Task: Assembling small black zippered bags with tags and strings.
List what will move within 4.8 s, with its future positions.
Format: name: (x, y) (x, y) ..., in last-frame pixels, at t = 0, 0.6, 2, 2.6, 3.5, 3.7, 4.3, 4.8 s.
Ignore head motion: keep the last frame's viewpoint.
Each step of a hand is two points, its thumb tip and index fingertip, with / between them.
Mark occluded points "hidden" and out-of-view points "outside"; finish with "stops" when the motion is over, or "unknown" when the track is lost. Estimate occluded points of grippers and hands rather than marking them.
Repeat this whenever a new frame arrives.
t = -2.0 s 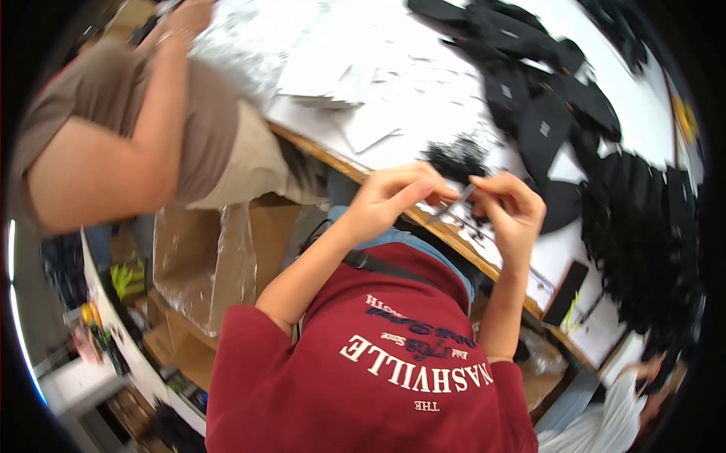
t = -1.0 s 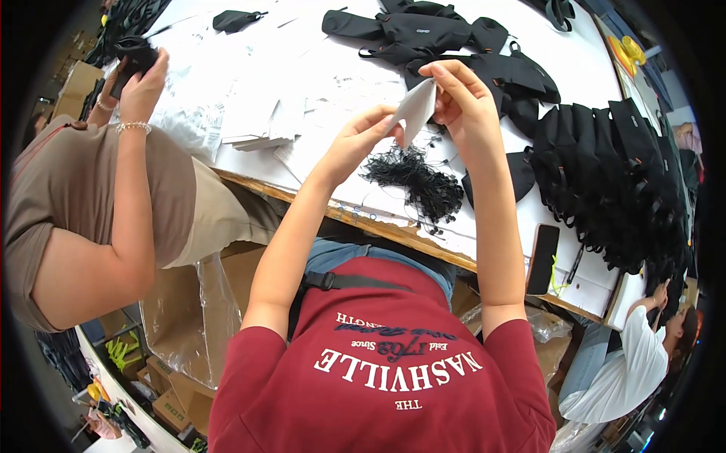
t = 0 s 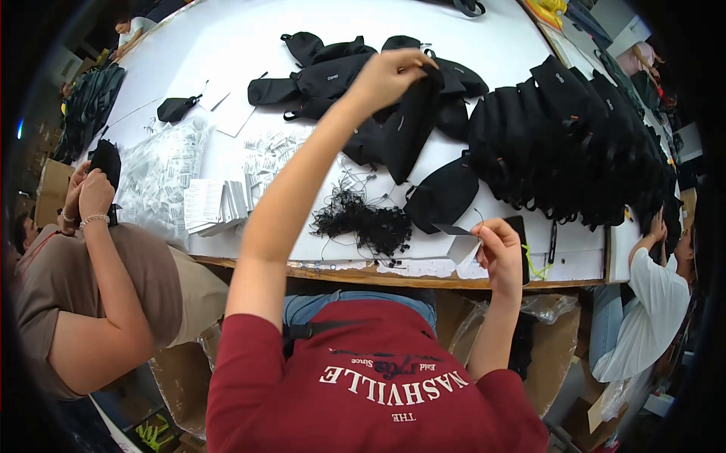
black zippered pouch: (411, 122) (382, 202) (390, 217) (393, 182) (428, 169) (428, 166) (377, 240) (366, 273)
black and white hang tag with string: (459, 240) (389, 214) (405, 202) (424, 212) (460, 222) (454, 226) (474, 188) (403, 206)
left hand: (419, 73)/(427, 67) (378, 190)/(377, 187) (400, 208)/(395, 210) (379, 208)/(366, 186) (418, 175)/(416, 164) (419, 169)/(419, 159) (355, 243)/(355, 233) (346, 279)/(344, 269)
right hand: (479, 227)/(471, 231) (398, 197)/(398, 191) (416, 199)/(422, 185) (441, 189)/(445, 176) (436, 223)/(466, 205) (441, 224)/(453, 213) (479, 201)/(464, 207) (414, 200)/(398, 220)

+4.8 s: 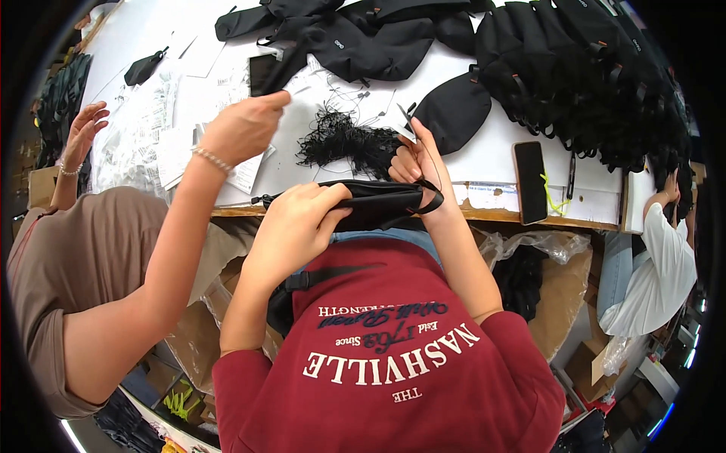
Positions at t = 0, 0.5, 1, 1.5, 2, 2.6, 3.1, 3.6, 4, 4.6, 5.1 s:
black zippered pouch: (365, 204) (385, 235) (374, 226) (370, 208) (362, 178) (368, 219) (381, 228) (366, 197) (364, 199) (363, 208) (387, 206)
black and white hang tag with string: (406, 125) (396, 175) hidden hidden hidden hidden hidden hidden hidden hidden hidden
left hand: (342, 213)/(340, 201) (366, 254)/(365, 241) (364, 223)/(364, 213) (265, 90)/(261, 82) (336, 164)/(318, 138) (327, 171)/(342, 159) (370, 160)/(389, 161) (335, 116)/(352, 116) (296, 145)/(318, 135) (340, 211)/(320, 175) (354, 224)/(355, 192)
right hand: (419, 118)/(401, 141) (406, 174)/(432, 182) (397, 249)/(407, 234) (418, 230)/(419, 221) (409, 201)/(404, 187) (412, 203)/(419, 204) (401, 158)/(401, 146) (418, 270)/(415, 258) (419, 204)/(411, 184) (422, 211)/(403, 169) (444, 196)/(440, 185)

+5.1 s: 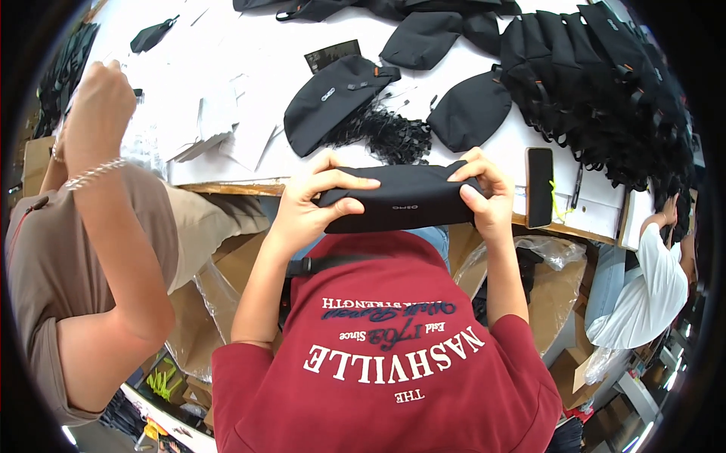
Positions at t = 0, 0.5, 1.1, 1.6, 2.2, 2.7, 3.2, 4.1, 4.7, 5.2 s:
black zippered pouch: (399, 197) (657, 71) hidden (610, 42) stops
black zippered pouch: (331, 100) (330, 96) (297, 95) (303, 107) (335, 156) (339, 168) (287, 164) (265, 170) stops
black and white hang tag with string: (332, 54) (332, 54) hidden hidden (428, 220) (399, 218) (426, 238) (461, 168) (471, 226) (468, 230)
left hand: (364, 213)/(367, 180) (326, 131)/(291, 81) (282, 121)/(257, 79) (282, 123)/(263, 97) (345, 215)/(338, 188) (315, 191)/(311, 177) (264, 186)/(257, 171) (232, 188)/(222, 172) stops

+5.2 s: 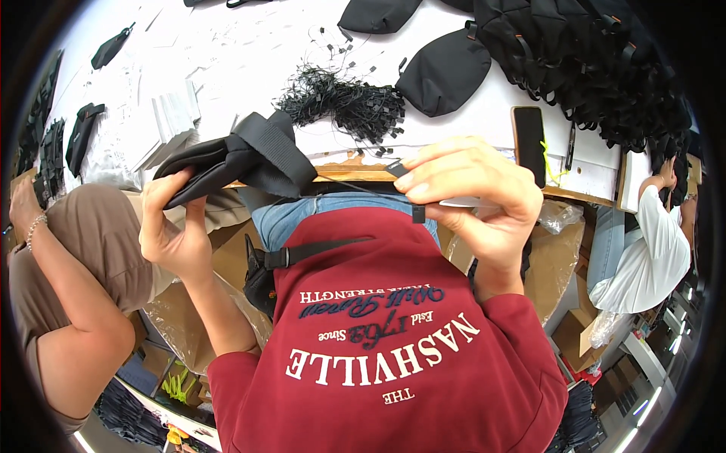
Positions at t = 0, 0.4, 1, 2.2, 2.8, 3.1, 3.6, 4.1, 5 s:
black zippered pouch: (227, 164) (332, 170) (320, 176) (342, 182) (350, 174) (304, 174) (357, 191) (365, 193) (351, 157)
black and white hang tag with string: (456, 202) (441, 214) (415, 217) (417, 222) (448, 186) (483, 168) (463, 103) (417, 121) hidden
left hand: (191, 186)/(180, 171) (298, 219)/(288, 203) (346, 215)/(346, 213) (338, 188)/(335, 179) (324, 187)/(316, 173) (285, 187)/(278, 173) (341, 212)/(334, 196) (344, 216)/(342, 196) (256, 53)/(251, 48)
right hand: (414, 219)/(417, 195) (397, 222)/(400, 211) (371, 227)/(372, 212) (387, 215)/(386, 203) (442, 184)/(443, 148) (477, 181)/(473, 158) (473, 95)/(454, 103) (421, 114)/(424, 130) (395, 188)/(395, 174)

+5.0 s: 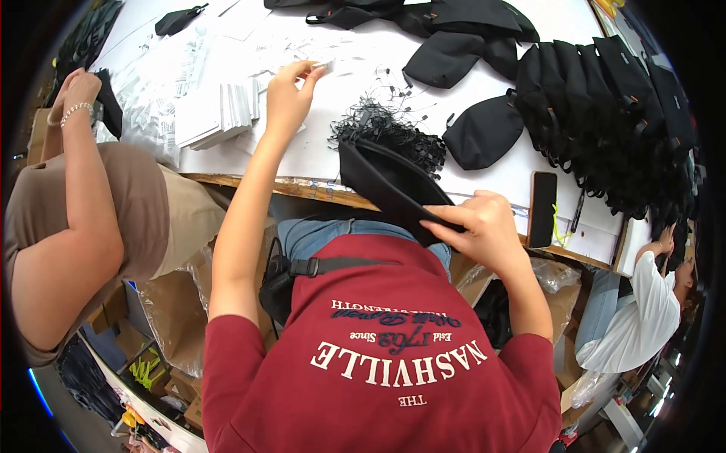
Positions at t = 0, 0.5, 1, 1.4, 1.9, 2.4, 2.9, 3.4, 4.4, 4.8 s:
black zippered pouch: (397, 190) (367, 168) (358, 188) (341, 183) (347, 187) (345, 190) (371, 210) (339, 186) (368, 197) (416, 202)
small white sachet: (321, 65) (360, 157) (371, 203) hidden hidden hidden hidden hidden hidden hidden
left hand: (328, 74)/(323, 68) (330, 150)/(329, 121) (326, 188)/(329, 148) (295, 168)/(300, 142) (285, 145)/(322, 137) (278, 142)/(312, 128) (353, 146)/(373, 140) (304, 93)/(330, 90) (328, 186)/(320, 143) (363, 205)/(363, 167)
right hand: (429, 225)/(432, 213) (416, 215)/(411, 198) (395, 242)/(380, 193) (393, 234)/(397, 201) (391, 225)/(403, 221) (399, 238)/(410, 233) (401, 151)/(407, 129) (390, 239)/(388, 231) (448, 166)/(423, 152) (452, 198)/(450, 174)

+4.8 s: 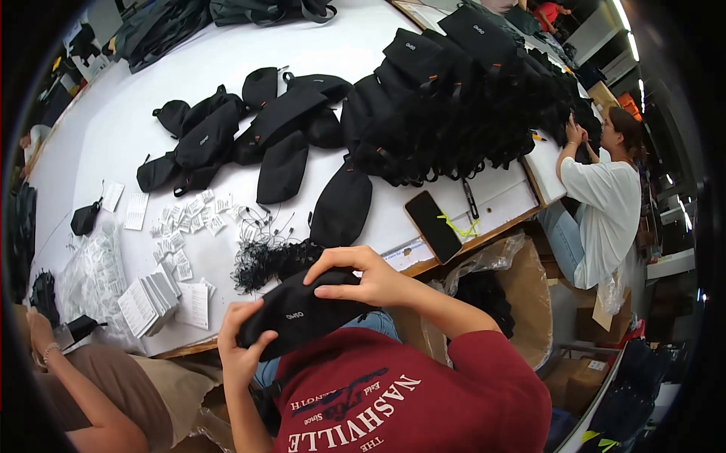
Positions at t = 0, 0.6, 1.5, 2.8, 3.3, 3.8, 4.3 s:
black zippered pouch: (301, 311) (455, 14) (386, 72) stops
black and white hang tag: hidden hidden hidden (220, 319) (235, 328) (259, 320) (262, 326)
black tag string: hidden hidden (290, 218) (220, 288) (245, 302) (259, 294) (261, 301)
left hand: (274, 331)/(257, 306) (174, 303)/(140, 290) (153, 296)/(122, 291) (227, 304)/(209, 301) (243, 318)/(229, 315) (291, 335)/(236, 304) (275, 327)/(248, 311)
right hand: (319, 296)/(308, 279) (486, 20)/(488, 20) (299, 210)/(299, 205) (230, 293)/(212, 270) (246, 306)/(240, 289) (260, 299)/(261, 291) (266, 304)/(267, 298)

